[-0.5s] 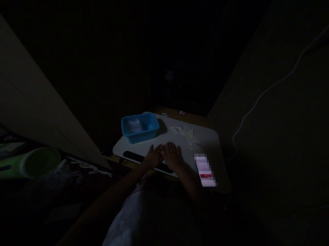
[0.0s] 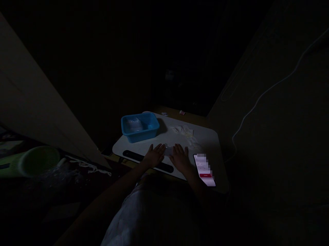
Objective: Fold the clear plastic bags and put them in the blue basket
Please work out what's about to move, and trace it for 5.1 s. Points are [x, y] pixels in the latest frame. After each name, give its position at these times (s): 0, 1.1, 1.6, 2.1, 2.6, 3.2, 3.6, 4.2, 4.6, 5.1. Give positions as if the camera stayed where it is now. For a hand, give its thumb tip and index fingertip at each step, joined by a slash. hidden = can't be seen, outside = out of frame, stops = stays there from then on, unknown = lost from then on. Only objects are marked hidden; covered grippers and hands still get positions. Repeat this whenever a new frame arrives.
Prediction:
right hand: [170, 156]/[172, 147] [170, 157]/[166, 153] [170, 154]/[167, 154] unknown

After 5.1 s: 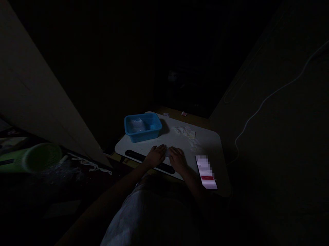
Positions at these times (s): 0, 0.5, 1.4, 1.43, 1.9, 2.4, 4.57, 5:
left hand: [165, 156]/[168, 149] [164, 156]/[167, 149] [164, 156]/[167, 149] [164, 156]/[167, 149] [164, 156]/[167, 149] [161, 148]/[161, 140] [163, 149]/[163, 154] [159, 146]/[158, 151]
right hand: [170, 156]/[167, 149] [171, 157]/[174, 149] [173, 159]/[174, 151] [173, 160]/[172, 152] [171, 157]/[168, 154] unknown

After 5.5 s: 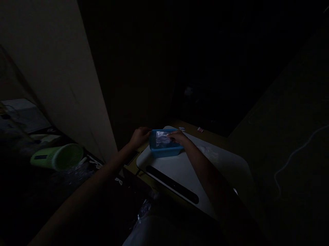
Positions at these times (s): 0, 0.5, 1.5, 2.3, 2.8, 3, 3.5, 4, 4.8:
white glove: [212, 152] [212, 152] [212, 152] [212, 152] [214, 158] [204, 165] [196, 185] [194, 183] [203, 159]
left hand: [151, 132]/[153, 131] [153, 139]/[153, 140] [154, 141]/[155, 139] [194, 160]/[193, 162] [193, 165]/[196, 162] unknown

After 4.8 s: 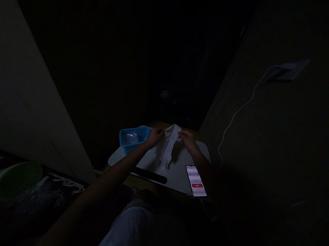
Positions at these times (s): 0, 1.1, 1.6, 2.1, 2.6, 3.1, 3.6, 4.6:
white glove: [168, 147] [175, 134] [173, 147] [174, 166] [167, 164] [164, 159] stops
left hand: [164, 131]/[166, 133] [167, 125]/[168, 126] [169, 127]/[171, 128] [171, 160]/[166, 161] [158, 162]/[158, 159] [149, 171]/[155, 165] [145, 169]/[150, 167] [141, 168]/[142, 169]
right hand: [178, 131]/[179, 135] [184, 124]/[183, 127] [187, 129]/[187, 130] [190, 153]/[189, 152] [185, 155]/[183, 152] [183, 159]/[178, 155] [181, 161]/[178, 160] [185, 166]/[182, 167]

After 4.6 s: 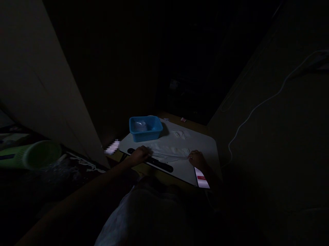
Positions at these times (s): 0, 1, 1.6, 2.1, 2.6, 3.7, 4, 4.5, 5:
left hand: [148, 156]/[149, 156] [150, 147]/[151, 143] [165, 147]/[167, 147] [167, 153]/[170, 147] [165, 156]/[167, 149] stops
right hand: [191, 159]/[188, 159] [188, 155]/[186, 151] [187, 155]/[185, 154] [180, 154]/[179, 149] [178, 159]/[182, 152] [173, 159]/[177, 152] [173, 159]/[177, 152] unknown

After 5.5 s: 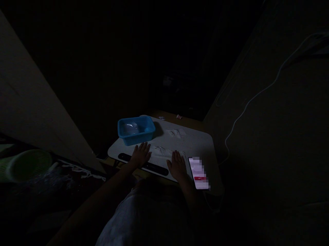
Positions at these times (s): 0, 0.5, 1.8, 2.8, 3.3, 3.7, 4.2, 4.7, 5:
left hand: [150, 153]/[150, 145] [148, 151]/[148, 143] [149, 152]/[150, 145] [149, 156]/[154, 151] [151, 155]/[152, 149] [151, 157]/[157, 153] stops
right hand: [168, 161]/[173, 152] [182, 157]/[183, 149] unknown

